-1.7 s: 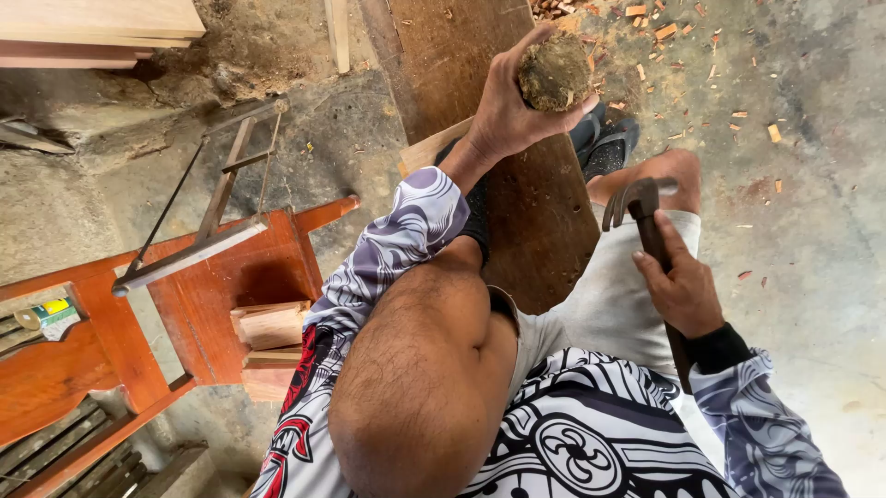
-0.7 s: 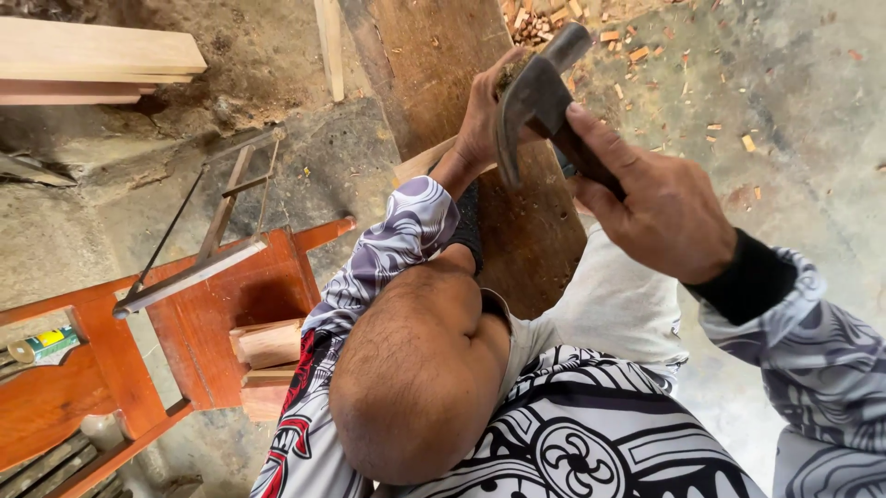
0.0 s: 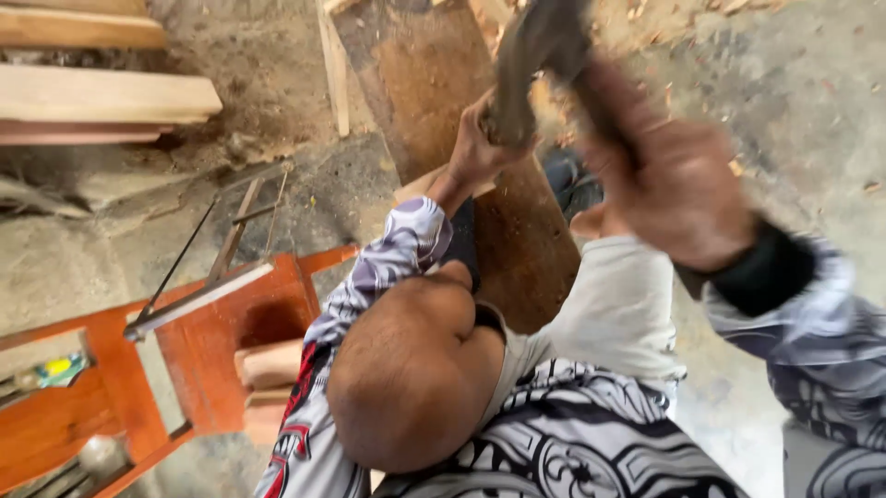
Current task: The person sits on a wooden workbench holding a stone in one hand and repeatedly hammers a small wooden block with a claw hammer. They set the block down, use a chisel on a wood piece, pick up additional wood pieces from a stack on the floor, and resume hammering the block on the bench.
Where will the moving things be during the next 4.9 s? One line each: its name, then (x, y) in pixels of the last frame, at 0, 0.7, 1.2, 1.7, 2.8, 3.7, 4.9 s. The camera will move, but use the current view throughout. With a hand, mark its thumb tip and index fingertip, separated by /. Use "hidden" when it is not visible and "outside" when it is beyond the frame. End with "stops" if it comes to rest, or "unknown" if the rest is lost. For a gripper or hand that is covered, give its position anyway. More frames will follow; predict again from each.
claw hammer: (598, 111) (650, 196) (570, 254) (518, 237) stops
wide chisel with black-wrapped handle: (498, 125) (472, 79) (391, 190) (388, 221) (351, 227) (402, 184) (388, 165)
pale tan wooden block with tenon: (436, 187) (436, 187) (436, 187) (436, 187) (411, 181) (462, 131) (441, 182)
left hand: (539, 137)/(527, 100) (503, 74)/(491, 55) (413, 201)/(399, 187) (411, 218)/(401, 208) (376, 230)/(360, 214) (446, 172)/(428, 146) (411, 175)/(397, 152)
right hand: (585, 137)/(596, 44) (591, 223)/(622, 152) (531, 224)/(528, 209) (563, 153)/(579, 114) (506, 128)/(514, 120) (502, 174)/(502, 164) (498, 170)/(500, 167)

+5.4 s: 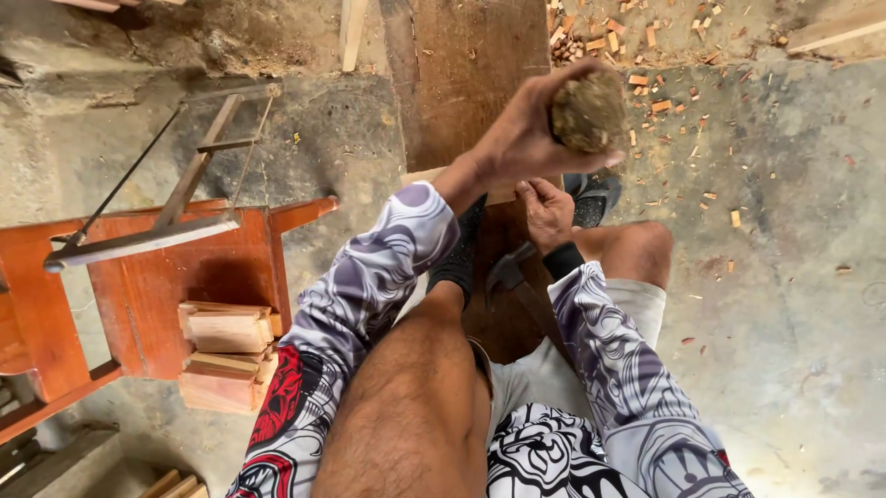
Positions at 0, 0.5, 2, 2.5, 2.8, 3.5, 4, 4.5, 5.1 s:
claw hammer: (534, 304) (534, 304) (534, 304) (534, 304) (536, 304) (651, 342) (775, 336) (749, 341) (767, 273)
wide chisel with black-wrapped handle: (581, 118) (590, 131) (591, 127) (588, 120) (585, 119) (590, 128) (584, 133) (554, 138) (568, 115)
left hand: (620, 163)/(621, 88) (614, 170)/(617, 88) (616, 166)/(616, 87) (615, 161)/(616, 82) (614, 162)/(615, 81) (618, 171)/(617, 81) (609, 175)/(617, 118) (595, 160)/(598, 111) (593, 154)/(590, 115)
right hand: (521, 183)/(518, 183) (518, 185)/(515, 184) (517, 186)/(514, 182) (519, 187)/(517, 181) (515, 285)/(530, 240) (613, 326)/(650, 258) (684, 275)/(795, 216) (644, 230)/(696, 151) (652, 202)/(690, 110)

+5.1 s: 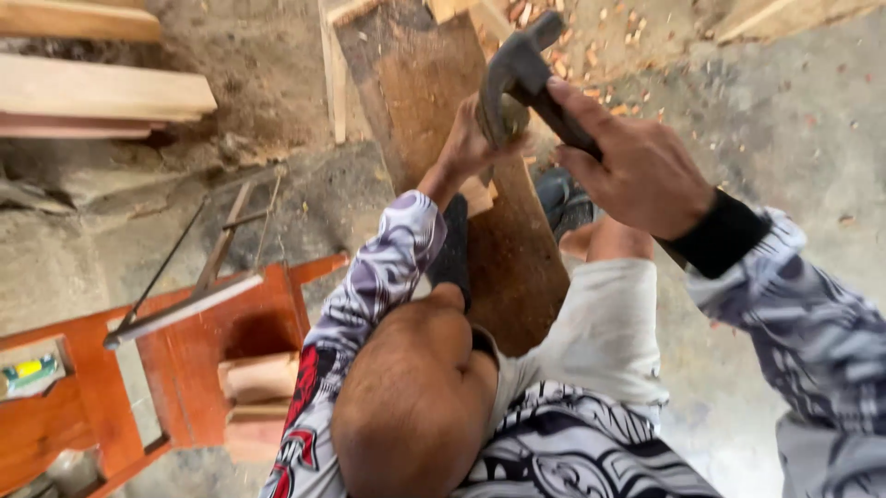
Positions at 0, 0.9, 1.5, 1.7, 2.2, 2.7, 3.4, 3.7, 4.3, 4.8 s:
claw hammer: (574, 133) (621, 316) (618, 318) (618, 316) (624, 318) (625, 313) (602, 191) (669, 152) (599, 209) (589, 208)
wide chisel with black-wrapped handle: (498, 122) (491, 130) (488, 134) (496, 138) (528, 153) (532, 158) (520, 158) (509, 154) (493, 178) (485, 175)
left hand: (527, 147)/(516, 118) (524, 101)/(516, 91) (517, 100)/(514, 94) (528, 111)/(519, 95) (561, 181)/(551, 137) (563, 186)/(550, 135) (545, 176)/(537, 144) (543, 176)/(532, 141) (530, 179)/(523, 154) (516, 188)/(509, 166)
right hand: (565, 158)/(562, 80) (609, 330)/(622, 289) (607, 328)/(622, 289) (608, 326)/(622, 287) (610, 324)/(626, 286) (610, 321)/(625, 282) (582, 220)/(578, 150) (626, 193)/(669, 119) (568, 225)/(561, 162) (557, 234)/(551, 174)

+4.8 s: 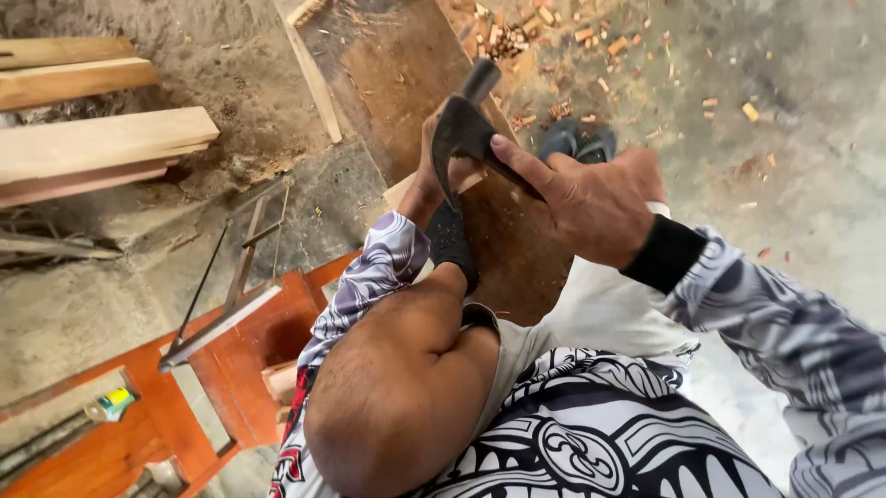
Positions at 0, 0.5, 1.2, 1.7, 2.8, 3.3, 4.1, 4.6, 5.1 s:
claw hammer: (518, 172) (555, 270) (568, 243) stops
wide chisel with black-wrapped handle: (454, 149) (474, 79) (427, 95) stops
pale tan wooden block with tenon: (413, 190) (413, 190) (429, 149) (400, 107) (705, 208) outside hidden hidden hidden
reddish wooden block with tenon: (288, 440) (288, 440) (288, 440) (288, 440) (288, 440) (288, 440) (288, 440) (288, 440) (323, 417)
left hand: (486, 157)/(475, 135) (491, 80)/(486, 51) (458, 181)/(439, 135) (423, 158)/(390, 108) (444, 173)/(460, 162) unknown
right hand: (523, 200)/(502, 138) (553, 288)/(553, 246) (482, 157)/(469, 135) (468, 169)/(460, 136) (575, 251)/(635, 182) (868, 471)/outside (637, 336)/(643, 300) unknown

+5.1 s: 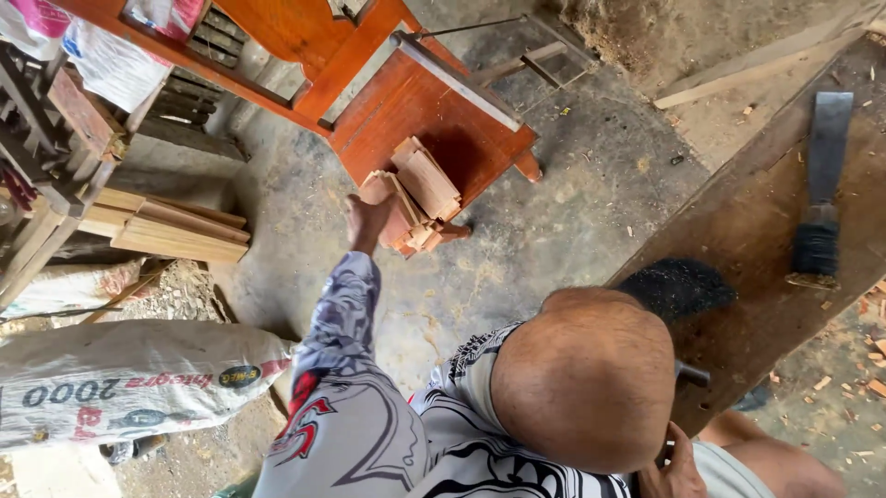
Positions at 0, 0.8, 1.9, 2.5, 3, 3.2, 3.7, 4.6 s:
claw hammer: (681, 394) (681, 394) (681, 394) (681, 394) (681, 394) (681, 394) (681, 394) (753, 462)
wide chisel with black-wrapped handle: (822, 196) (822, 196) outside outside (882, 343) (873, 344) (875, 348) outside
reddish wooden block with tenon: (388, 210) (736, 236) outside stops
left hand: (397, 195)/(350, 196) (655, 229)/(673, 212) (871, 304)/outside outside outside outside outside outside
right hand: (636, 465)/(667, 446) (746, 332)/(769, 313) outside (760, 317)/(769, 306) (797, 339)/(785, 308) (768, 334)/(765, 308) (729, 323)/(744, 310) (706, 449)/(765, 413)

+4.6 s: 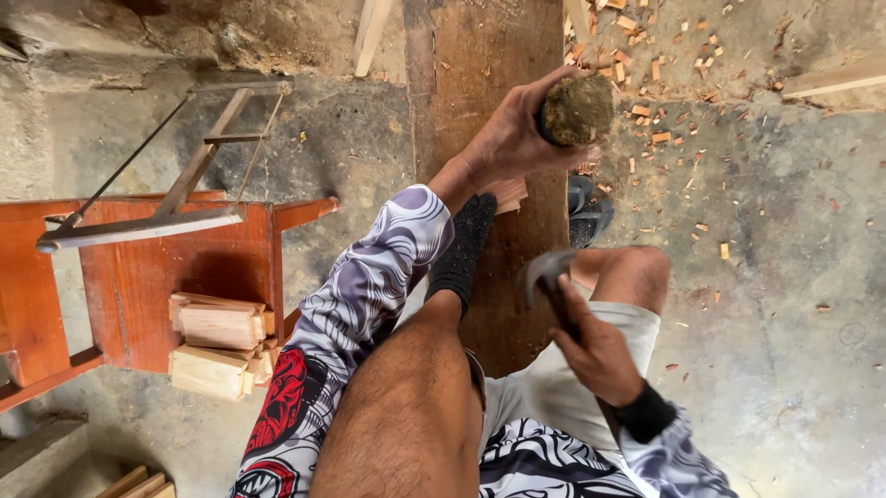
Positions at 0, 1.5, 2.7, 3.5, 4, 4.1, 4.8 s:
claw hammer: (570, 325) (627, 179) (724, 218) (541, 359) (535, 339) stops
wide chisel with black-wrapped handle: (572, 113) (545, 126) (539, 118) (594, 170) (578, 167) (576, 164) (570, 154)
left hand: (594, 154)/(597, 89) (570, 148)/(569, 114) (561, 157)/(575, 110) (617, 211)/(618, 154) (604, 209)/(603, 160) (603, 207)/(600, 155) (597, 198)/(597, 149)
right hand: (551, 333)/(559, 276) (590, 172)/(601, 96) (611, 209)/(658, 125) (522, 272)/(524, 265) (517, 208)/(515, 210) stops

